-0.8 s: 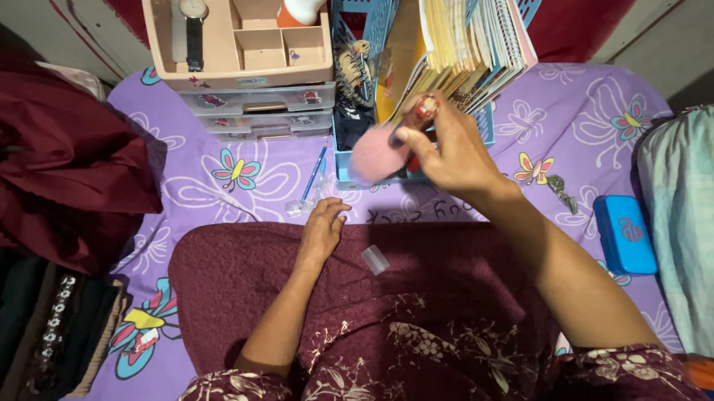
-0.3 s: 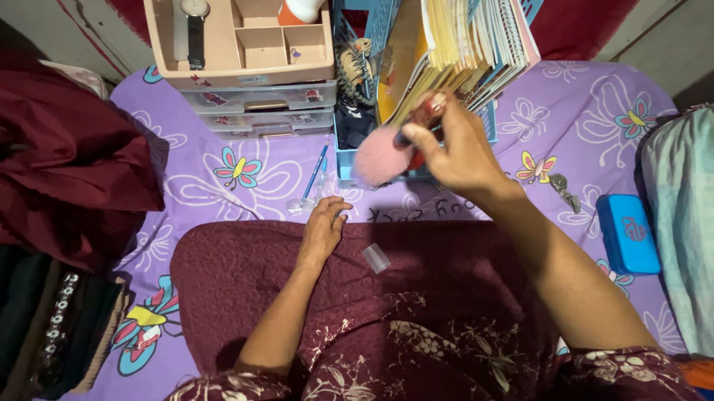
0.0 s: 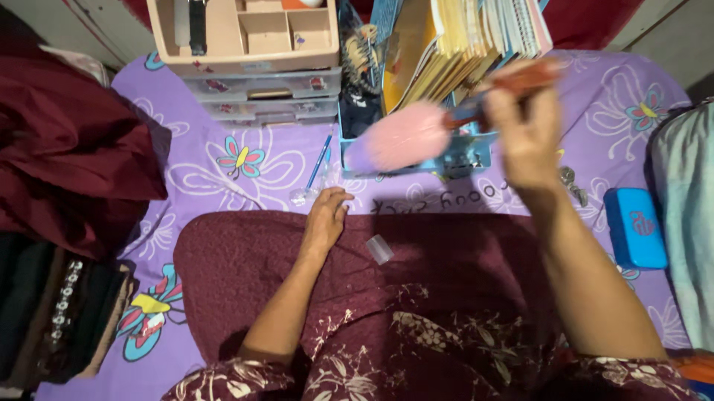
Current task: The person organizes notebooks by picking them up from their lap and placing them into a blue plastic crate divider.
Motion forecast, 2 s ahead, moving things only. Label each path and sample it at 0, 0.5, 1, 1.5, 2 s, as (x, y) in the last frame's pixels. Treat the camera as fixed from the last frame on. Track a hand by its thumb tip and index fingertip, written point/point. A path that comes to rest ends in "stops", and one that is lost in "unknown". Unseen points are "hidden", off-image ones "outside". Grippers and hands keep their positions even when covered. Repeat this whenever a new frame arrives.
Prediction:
pink and purple feather duster: (430, 128) (437, 199) stops
clear plastic cap: (379, 248) (379, 248) (379, 248) (378, 251) (372, 219)
small bottle with green top: hidden (334, 218) (334, 211) (334, 204) (345, 208)
left hand: (344, 206)/(350, 196) (319, 203)/(323, 194) (335, 210)/(341, 202) (336, 214)/(330, 192) (347, 222)/(345, 195)
right hand: (497, 94)/(499, 88) (514, 168)/(511, 170) (416, 223)/(421, 214) (375, 255)/(383, 242) (367, 229)/(371, 208)

